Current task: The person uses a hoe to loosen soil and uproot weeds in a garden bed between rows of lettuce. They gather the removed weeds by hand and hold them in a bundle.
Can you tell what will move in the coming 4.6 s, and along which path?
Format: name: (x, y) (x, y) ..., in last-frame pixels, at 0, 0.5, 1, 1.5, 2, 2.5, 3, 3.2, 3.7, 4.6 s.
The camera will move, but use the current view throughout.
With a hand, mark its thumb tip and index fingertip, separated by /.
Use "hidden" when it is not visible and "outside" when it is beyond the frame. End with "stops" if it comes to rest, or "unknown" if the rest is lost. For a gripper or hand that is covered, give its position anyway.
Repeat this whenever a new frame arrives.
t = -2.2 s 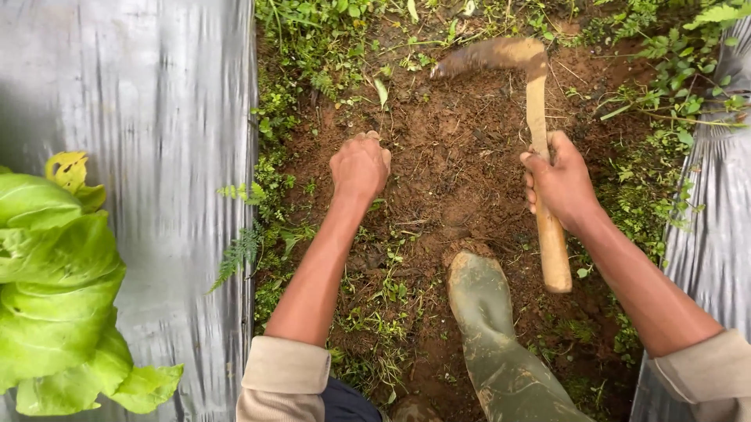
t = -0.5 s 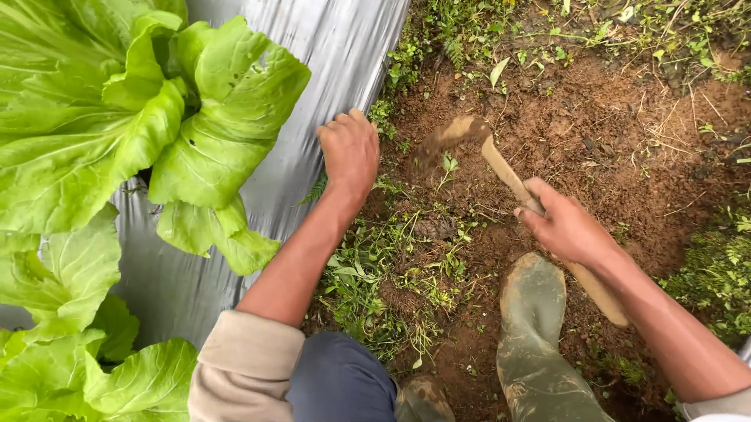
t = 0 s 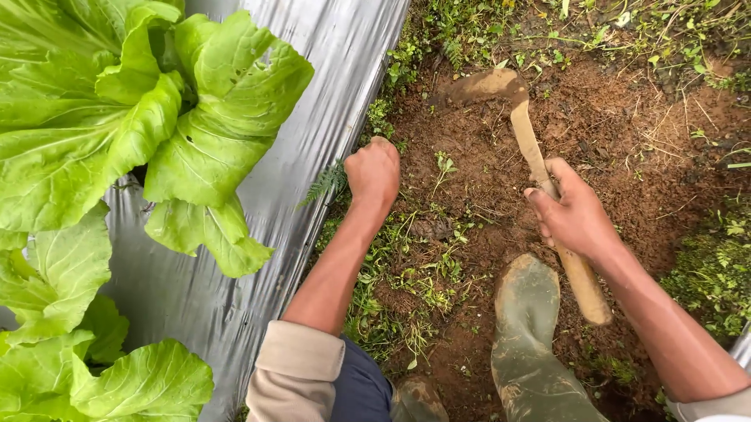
curved hand hoe with wooden handle: (534, 158) (533, 161) (543, 172) (533, 173) (507, 160) (494, 151) (496, 161) (497, 160) (488, 161) (465, 182)
left hand: (382, 154)/(381, 167) (387, 123)/(403, 132) (372, 115)/(382, 107) (376, 138)/(385, 145) (361, 141)/(384, 161) (369, 151)/(393, 161) (401, 172)/(408, 176) (362, 160)/(379, 172) (333, 181)/(368, 179) (369, 176)/(371, 186)
right hand: (541, 196)/(533, 178) (538, 198)/(532, 180) (548, 206)/(540, 190) (541, 209)/(533, 192) (511, 196)/(508, 181) (500, 183)/(496, 167) (501, 191)/(497, 175) (500, 192)/(497, 176) (493, 196)/(491, 181) (483, 206)/(469, 186)

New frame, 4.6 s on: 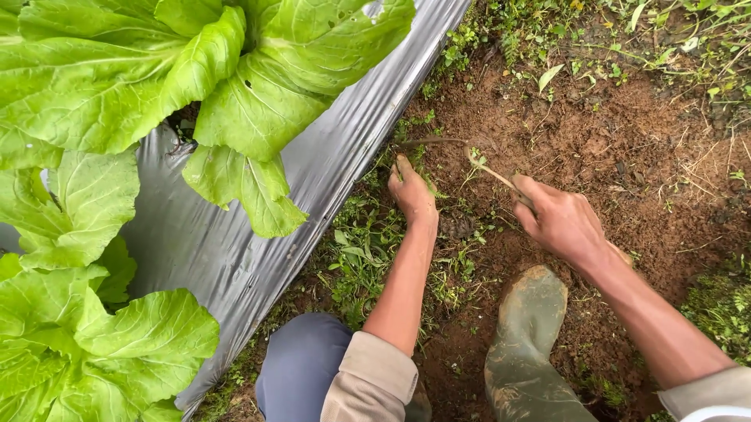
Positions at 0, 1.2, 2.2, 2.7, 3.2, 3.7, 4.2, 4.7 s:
curved hand hoe with wooden handle: (505, 182) (541, 164) (541, 163) (553, 161) (561, 167) (535, 162) stops
small dark green fern frond: hidden hidden (428, 125) (446, 116) (473, 151) (477, 163) (485, 184) (485, 184)
left hand: (403, 159)/(399, 170) (391, 125)/(420, 142) (423, 145)/(437, 155) (433, 116)/(435, 142) (453, 143)/(463, 155) (452, 167)/(447, 215) (383, 156)/(404, 144) (393, 149)/(400, 147)
right hand: (519, 209)/(508, 186) (539, 193)/(540, 187) (541, 195)/(538, 187) (552, 197)/(550, 185) (558, 200)/(557, 191) (535, 194)/(536, 192) stops

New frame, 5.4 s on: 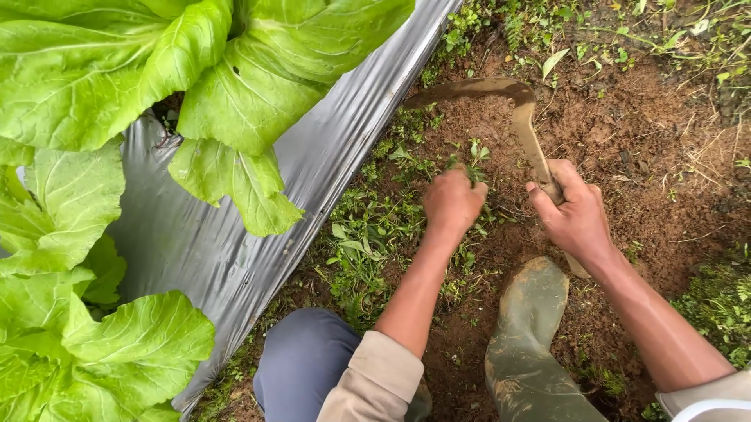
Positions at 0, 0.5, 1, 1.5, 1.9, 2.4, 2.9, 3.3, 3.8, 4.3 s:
curved hand hoe with wooden handle: (534, 156) (570, 151) (583, 155) (562, 164) (514, 223) (579, 199) (551, 238) (633, 228) (669, 262) outside
left hand: (478, 189)/(469, 192) (451, 106)/(439, 135) (429, 112)/(446, 127) (441, 192)/(441, 199) (485, 209)/(487, 172) (468, 209)/(458, 193) (493, 224)/(491, 197) (493, 213)/(480, 209) (484, 231)/(484, 221) (474, 217)/(477, 215)
right hand: (533, 193)/(534, 180) (561, 185)/(568, 187) (577, 186)/(582, 191) (561, 191)/(556, 184) (524, 237)/(514, 229) (576, 216)/(569, 214) (560, 257)/(554, 244) (624, 251)/(620, 240) (659, 282)/(657, 268) (749, 254)/outside

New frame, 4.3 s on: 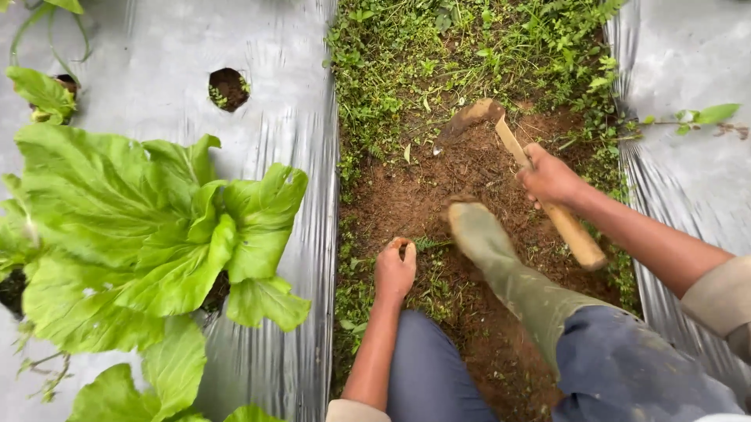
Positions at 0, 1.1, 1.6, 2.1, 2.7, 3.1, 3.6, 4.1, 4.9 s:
curved hand hoe with wooden handle: (520, 156) (450, 120) (444, 114) (452, 109) (445, 86) (444, 83) (441, 88) (423, 128) (441, 97)
left hand: (408, 247)/(412, 246) (377, 137)/(361, 125) (385, 116)/(361, 126) (387, 121)/(365, 132) (378, 144)/(373, 143) (379, 138)/(379, 148) (383, 146)/(384, 157) (383, 150)/(382, 159) (398, 168)/(395, 177)
right hand: (525, 177)/(523, 162) (455, 134)/(452, 132) (448, 128)/(444, 126) (457, 125)/(453, 122) (439, 107)/(436, 102) (438, 106)/(435, 101) (436, 110)/(434, 105) (430, 141)/(427, 140) (438, 120)/(436, 115)

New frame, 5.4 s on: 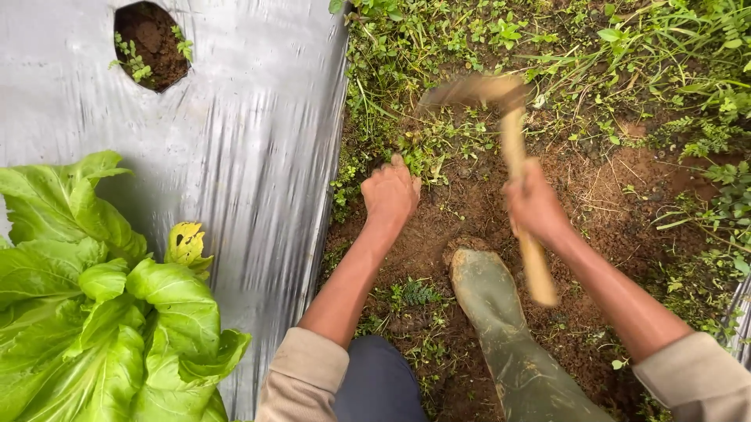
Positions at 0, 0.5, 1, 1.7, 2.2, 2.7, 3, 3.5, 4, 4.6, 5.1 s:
curved hand hoe with wooden handle: (514, 155) (523, 158) (549, 146) (496, 194) (482, 190) (503, 146) (534, 171) (534, 177) (537, 181) (517, 222) (518, 221)
left hand: (418, 184)/(395, 168) (409, 170)/(414, 147) (401, 175)/(412, 158) (397, 201)/(402, 181) (403, 221)/(405, 196) (388, 176)/(388, 142) (379, 162)/(379, 158) (397, 179)/(403, 178) (383, 170)/(393, 162) (420, 239)/(424, 213) (408, 241)/(410, 221)
right hand: (516, 185)/(511, 179) (518, 190)/(517, 180) (531, 183)/(532, 171) (509, 225)/(503, 216) (497, 223)/(491, 214) (498, 185)/(497, 173) (532, 208)/(529, 194) (534, 212)/(532, 191) (536, 217)/(532, 202) (529, 252)/(522, 238) (533, 253)/(523, 240)

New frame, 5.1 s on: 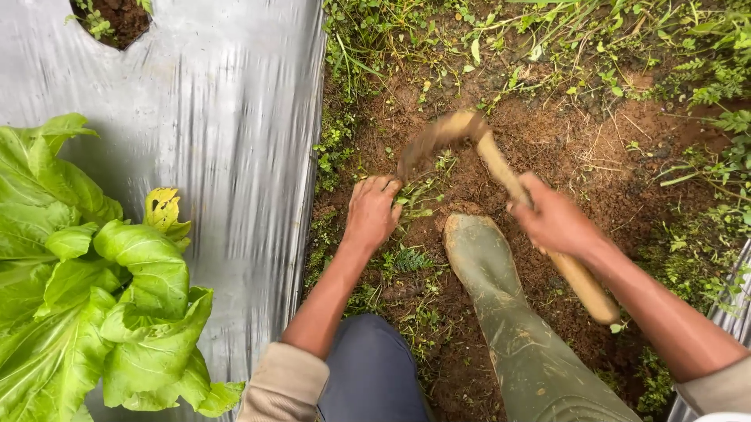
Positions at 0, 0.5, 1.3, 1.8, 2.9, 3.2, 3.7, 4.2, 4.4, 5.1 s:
curved hand hoe with wooden handle: (508, 179) (513, 201) (536, 161) (507, 186) (488, 220) (472, 225) (533, 284) (450, 278) (454, 298) (497, 305)
bunch of uprooted green weeds: (393, 287) (393, 287) (393, 287) (393, 287) (393, 287) (393, 287) (393, 287) (377, 299) (383, 298) (406, 232)
small dark green fern frond: (410, 259) (410, 259) (410, 259) (410, 259) (410, 259) (410, 259) (410, 259) (430, 270) (430, 278) (474, 255)
left hand: (398, 207)/(400, 186) (425, 224)/(429, 198) (408, 242)/(401, 224) (405, 255)/(395, 232) (425, 265)/(419, 231) (411, 278)/(405, 247) (323, 371)/(323, 345) (405, 419)/(344, 379) (411, 398)/(355, 365) (404, 331)/(376, 282)
right hand: (524, 212)/(514, 200) (530, 230)/(518, 221) (529, 187)/(532, 186) (520, 220)/(517, 220) (513, 245)/(509, 220) (490, 245)/(500, 240) (533, 314)/(540, 292) (462, 301)/(456, 287) (477, 333)/(472, 316) (505, 338)/(501, 318)

